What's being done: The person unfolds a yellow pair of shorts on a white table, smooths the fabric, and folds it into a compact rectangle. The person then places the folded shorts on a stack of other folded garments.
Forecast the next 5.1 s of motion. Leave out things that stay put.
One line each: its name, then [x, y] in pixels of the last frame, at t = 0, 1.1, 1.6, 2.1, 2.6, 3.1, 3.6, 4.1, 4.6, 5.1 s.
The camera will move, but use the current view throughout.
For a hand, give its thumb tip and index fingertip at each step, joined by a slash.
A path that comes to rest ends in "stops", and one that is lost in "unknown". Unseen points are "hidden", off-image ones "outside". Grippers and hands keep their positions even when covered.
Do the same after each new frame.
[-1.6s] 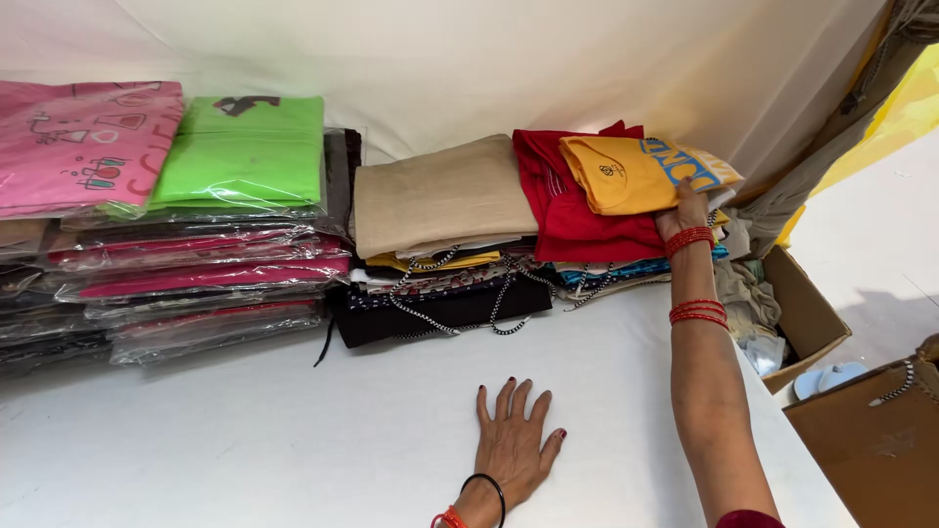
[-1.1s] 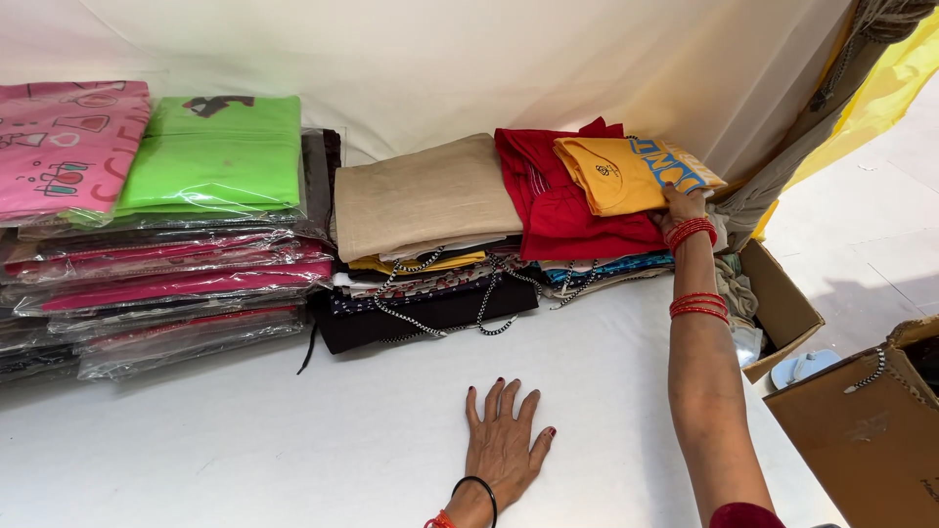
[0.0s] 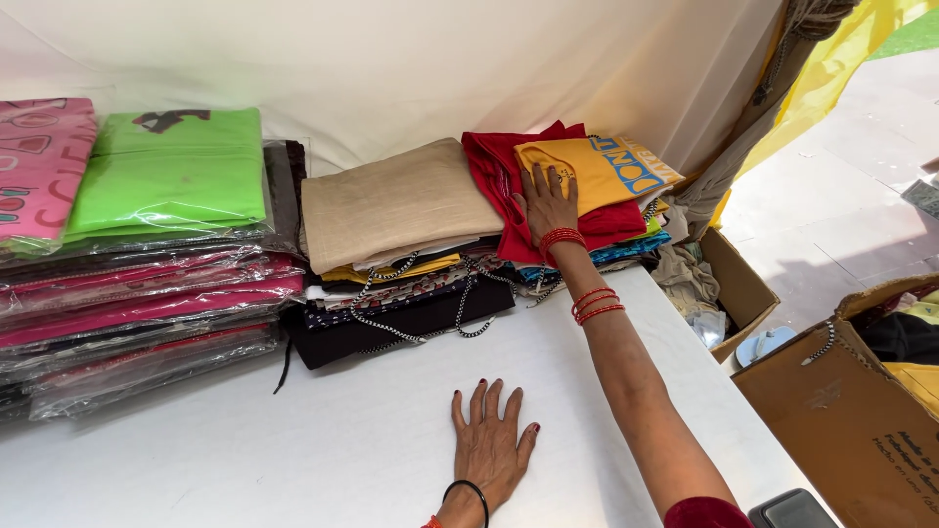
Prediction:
folded yellow T-shirt with blue lettering: [599, 170] [576, 168] stops
yellow drawstring shorts: [918, 384] outside outside hidden outside outside [323, 522] [394, 520] outside outside
left hand: [535, 426]/[516, 394] [517, 434]/[507, 411] [535, 492]/[534, 467] [511, 470]/[465, 397] [399, 430]/[437, 420] [435, 460]/[488, 441] [461, 440]/[456, 438] [334, 501]/[316, 433] [176, 427]/[181, 403] [129, 488]/[108, 480]
right hand: [516, 195]/[525, 167] outside outside [778, 222]/[698, 177] [602, 273]/[576, 252] [299, 493]/[275, 386] [511, 410]/[494, 369] [584, 321]/[582, 305] [575, 332]/[593, 313] [519, 379]/[523, 365]

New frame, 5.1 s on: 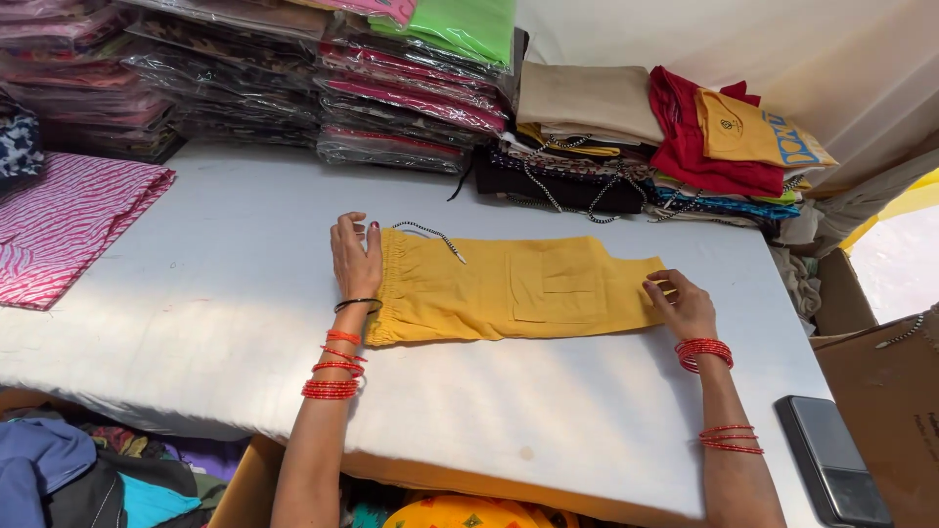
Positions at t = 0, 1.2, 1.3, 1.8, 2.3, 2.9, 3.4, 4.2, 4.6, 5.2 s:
yellow drawstring shorts: [514, 289] [472, 254] [467, 255] [467, 254] [460, 239] [485, 219] [512, 218] [503, 258] [499, 262] [503, 278]
left hand: [375, 227]/[362, 217] [356, 209]/[329, 177] [366, 246]/[337, 211] [374, 233]/[347, 222] [374, 206]/[361, 173] [365, 178]/[360, 158] [384, 204]/[378, 200] [370, 259]/[359, 246] [355, 241]/[349, 234] [375, 322]/[386, 264]
right hand: [654, 282]/[658, 276] [591, 203]/[616, 157] [580, 238]/[603, 191] [559, 314]/[584, 277] [606, 290]/[619, 292] [659, 229]/[660, 233] [692, 258]/[696, 257] [665, 298]/[680, 280] [693, 289]/[683, 293] [681, 319]/[685, 326]

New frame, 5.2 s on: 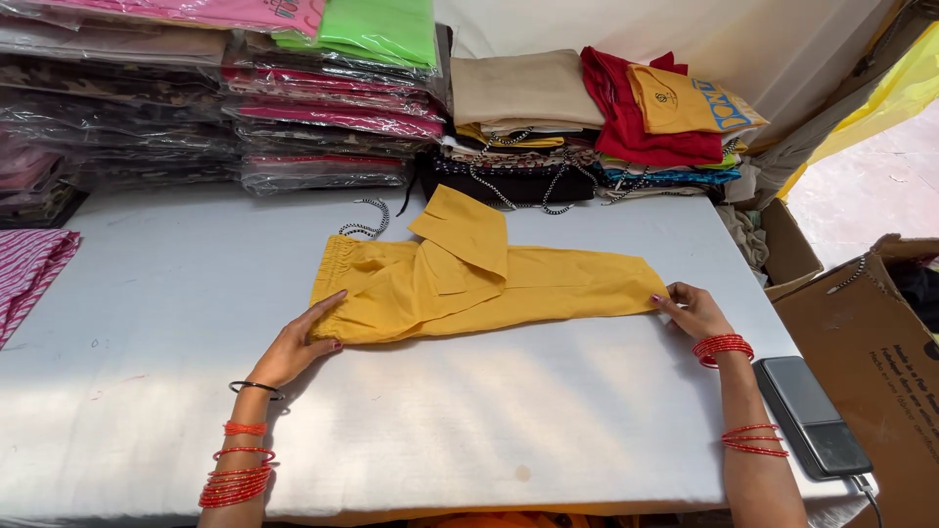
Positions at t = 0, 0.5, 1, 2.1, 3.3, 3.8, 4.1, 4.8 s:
yellow drawstring shorts: [469, 286] [479, 262] [483, 201] [450, 276] [449, 327] stops
left hand: [342, 358]/[343, 294] [335, 242]/[331, 201] [367, 170]/[363, 116] [313, 329]/[322, 320] [473, 408]/[485, 383] [482, 382]/[476, 380] [515, 343]/[509, 337] [518, 336]/[526, 305]
right hand: [651, 296]/[656, 301] [673, 252]/[673, 241] [697, 167]/[700, 157] [642, 291]/[635, 286] [574, 290]/[576, 276] [592, 284]/[601, 283] [586, 285]/[585, 271] [629, 296]/[647, 285]

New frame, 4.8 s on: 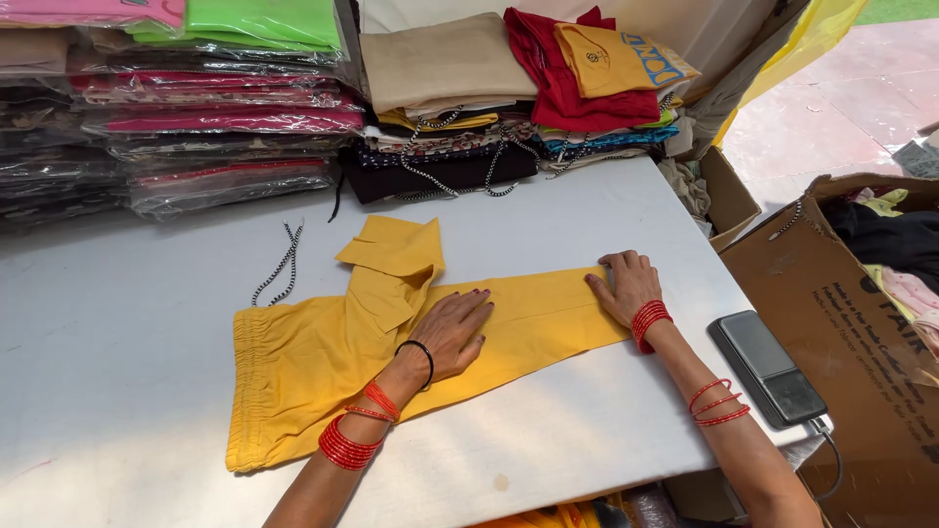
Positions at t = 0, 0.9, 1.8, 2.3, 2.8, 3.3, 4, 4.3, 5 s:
left hand: [482, 341]/[486, 305] [505, 359]/[494, 302] [519, 397]/[535, 359] [514, 371]/[517, 331] [386, 299]/[358, 271] [409, 434]/[414, 387] [233, 449]/[227, 436] [255, 448]/[239, 431] [266, 439]/[255, 425]
right hand: [589, 278]/[605, 262] [638, 261]/[636, 248] [558, 324]/[545, 282] [492, 289]/[482, 253] [496, 276]/[495, 239] [502, 275]/[491, 239] [409, 448]/[367, 421] [368, 519]/[303, 473] outside

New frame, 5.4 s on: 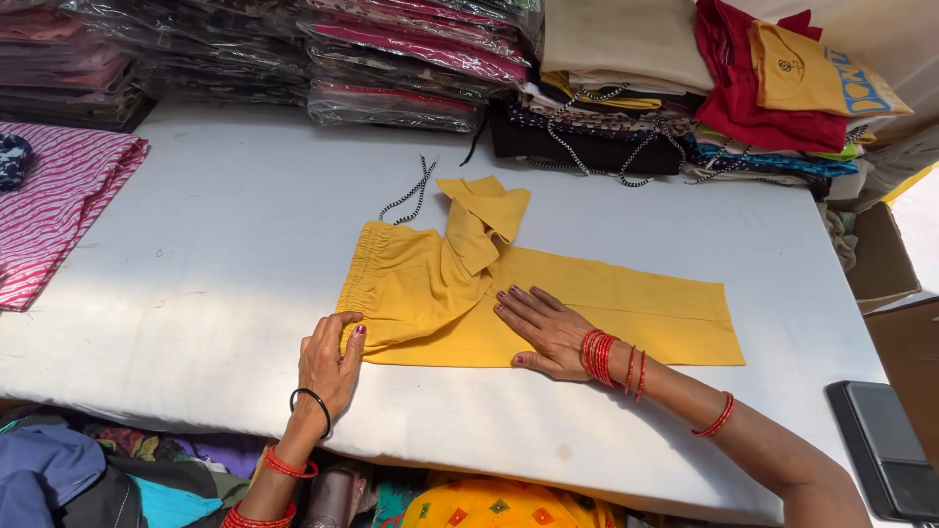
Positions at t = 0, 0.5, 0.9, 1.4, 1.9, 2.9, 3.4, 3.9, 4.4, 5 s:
yellow drawstring shorts: [506, 301] [508, 304] [500, 302] [501, 304] [492, 300] [481, 305] [491, 315] stops
left hand: [361, 330]/[357, 317] [357, 328]/[358, 317] [338, 328]/[341, 316] [511, 236]/[502, 197] [488, 196]/[486, 185] [443, 256]/[436, 255] [423, 279]/[410, 267] [424, 282]/[411, 272] [424, 282]/[412, 272] [422, 280]/[421, 258]
right hand: [510, 362]/[495, 307] [388, 462]/[348, 407] [392, 516]/[358, 512] [510, 325]/[509, 273] [525, 297]/[519, 259] [516, 310]/[504, 271] [461, 253]/[440, 234] [473, 263]/[453, 261] [467, 267]/[466, 266] [467, 276]/[457, 271]

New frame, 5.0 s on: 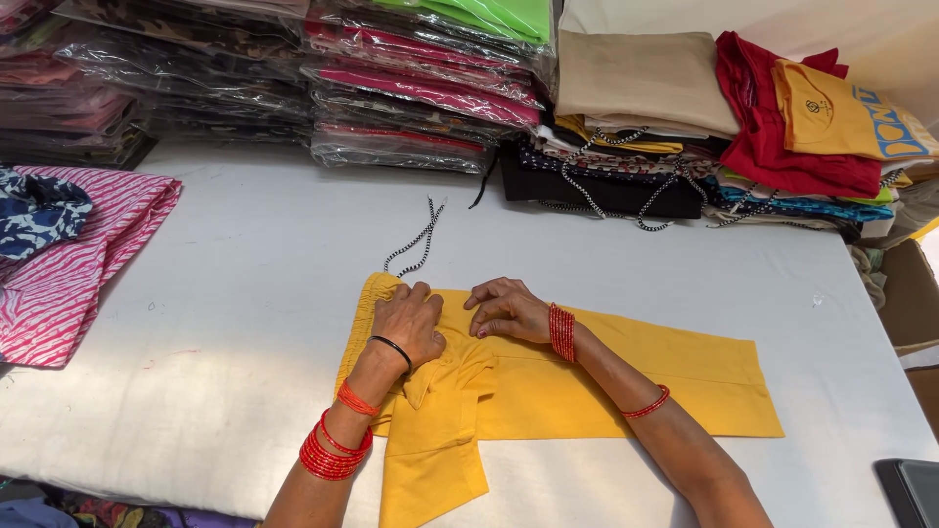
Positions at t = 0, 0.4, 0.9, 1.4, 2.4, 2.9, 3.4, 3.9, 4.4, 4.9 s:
left hand: [432, 337]/[431, 312] [430, 337]/[434, 314] [432, 336]/[432, 316] [472, 332]/[441, 321] [480, 362]/[441, 314] stops
right hand: [480, 334]/[469, 328] [487, 307]/[489, 311] [510, 320]/[507, 325] [484, 306]/[482, 312] [493, 290]/[481, 282] [475, 314]/[479, 311] [468, 319]/[474, 316] [477, 305]/[480, 308] [471, 303]/[475, 301] [490, 286]/[479, 307]

